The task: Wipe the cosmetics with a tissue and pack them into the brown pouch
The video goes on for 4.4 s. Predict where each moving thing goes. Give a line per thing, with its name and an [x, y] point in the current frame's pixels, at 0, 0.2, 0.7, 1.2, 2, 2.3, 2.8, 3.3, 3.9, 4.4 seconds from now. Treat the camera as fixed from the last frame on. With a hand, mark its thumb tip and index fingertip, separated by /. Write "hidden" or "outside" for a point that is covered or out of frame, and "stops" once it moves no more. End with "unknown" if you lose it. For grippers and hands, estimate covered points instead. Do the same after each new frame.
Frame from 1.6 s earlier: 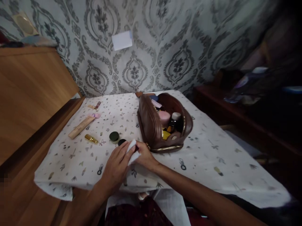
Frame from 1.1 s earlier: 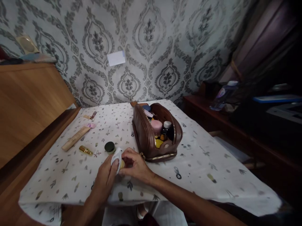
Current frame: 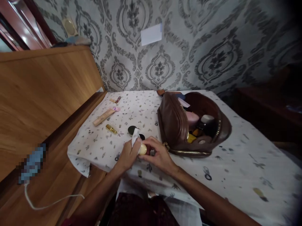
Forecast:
white tissue: [135, 137] [134, 136] [134, 139] [135, 140] [138, 144] [135, 142] [132, 140] [131, 139] [132, 139] [137, 143]
small jar with cream lid: [143, 149] [142, 148] [142, 145] [142, 149] [140, 147] [139, 147] [137, 150] [134, 151] [139, 144] [143, 152]
left hand: [140, 137]/[140, 148] [139, 135]/[137, 148] [137, 136]/[142, 147] [138, 136]/[137, 148] [142, 143]/[143, 142] [138, 142]/[137, 145] [136, 139]/[134, 143] [136, 138]/[133, 138] [135, 136]/[135, 138] [141, 143]/[141, 139]
right hand: [137, 156]/[139, 145] [138, 154]/[139, 144] [140, 151]/[140, 140] [139, 154]/[140, 144] [141, 150]/[141, 144] [138, 153]/[139, 142] [137, 155]/[136, 147] [138, 156]/[134, 146] [140, 149]/[139, 141] [142, 155]/[141, 150]

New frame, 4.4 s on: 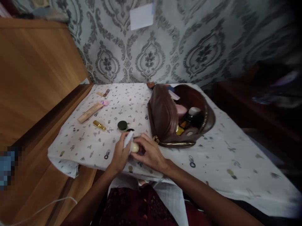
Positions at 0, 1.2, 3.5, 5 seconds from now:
white tissue: [128, 139] [180, 154] [121, 129] [128, 127]
left hand: [132, 139]/[133, 134] [171, 155]/[192, 138] [120, 131]/[119, 123] [124, 129]/[129, 119]
right hand: [134, 151]/[132, 146] [177, 131]/[183, 126] unknown

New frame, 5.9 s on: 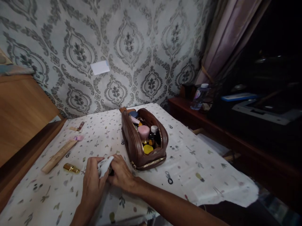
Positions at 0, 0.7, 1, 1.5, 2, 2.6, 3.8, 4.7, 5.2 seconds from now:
white tissue: [105, 166] [95, 176] [94, 175] [88, 167] [99, 179] [98, 183] [91, 174] [107, 178] [107, 180]
green jar with dark green lid: hidden [101, 170] [101, 170] [95, 175] [101, 164] [105, 167] [105, 163] [103, 169] [101, 169]
left hand: [106, 165]/[103, 160] [100, 155]/[105, 162] [99, 157]/[100, 164] [94, 158]/[94, 167] [90, 157]/[105, 160] [97, 162]/[104, 176] [90, 167]/[96, 160] [107, 171]/[102, 156] [105, 173]/[100, 167]
right hand: [105, 176]/[104, 168] [96, 184]/[97, 160] [98, 179]/[96, 158] [92, 188]/[91, 167] [98, 173]/[100, 156] [99, 176]/[101, 155] [101, 173]/[103, 159] [100, 169]/[104, 161] [100, 173]/[102, 162]

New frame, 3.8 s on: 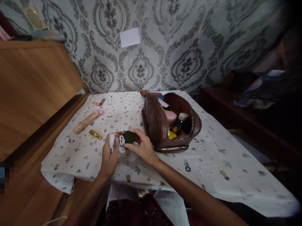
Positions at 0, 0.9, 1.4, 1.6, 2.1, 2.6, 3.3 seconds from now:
white tissue: [116, 143] [129, 150] [128, 152] [127, 152] [121, 148] [121, 147] [133, 145]
green jar with dark green lid: [128, 137] [126, 141] [123, 141] [123, 141] [122, 139] [123, 139] hidden
left hand: [117, 137]/[120, 133] [129, 144]/[126, 130] [126, 146]/[122, 140] [126, 148]/[120, 142] [127, 146]/[122, 144] [127, 147]/[120, 132] [129, 148]/[134, 134]
right hand: [125, 145]/[126, 134] [125, 141]/[127, 135] [124, 144]/[125, 136] [123, 146]/[124, 134] [123, 147]/[127, 135] [123, 147]/[123, 133] [133, 132]/[128, 134]

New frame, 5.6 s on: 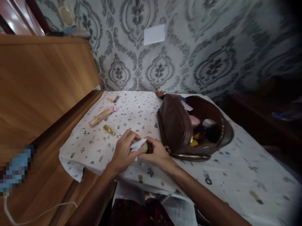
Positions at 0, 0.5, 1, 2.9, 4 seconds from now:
white tissue: [138, 146] [130, 142] [152, 147] [189, 170] [188, 167]
green jar with dark green lid: [146, 148] [140, 154] [197, 132] [199, 138] [199, 138]
left hand: [143, 142]/[140, 142] [135, 135]/[135, 144] [154, 147]/[160, 142] [172, 170]/[200, 152] [171, 170]/[201, 151]
right hand: [137, 156]/[140, 145] [133, 165]/[134, 149] [194, 140]/[191, 124] unknown

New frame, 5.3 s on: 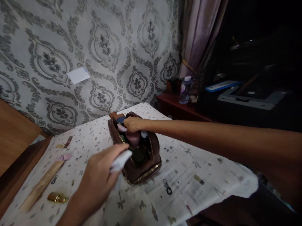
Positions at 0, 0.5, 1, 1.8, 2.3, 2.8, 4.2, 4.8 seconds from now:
white tissue: [121, 161] [119, 128] [128, 133] [135, 135] [131, 133] [125, 135] [97, 142] [99, 153]
red jar with yellow lid: hidden hidden hidden [128, 114] [131, 116] [129, 132] [129, 138] [131, 138]
left hand: [117, 158]/[128, 147] [115, 128]/[122, 130] [130, 133]/[131, 132] [133, 135]/[131, 129] [127, 133]/[126, 132] [120, 132]/[122, 133] [94, 140]/[100, 132] [97, 152]/[103, 144]

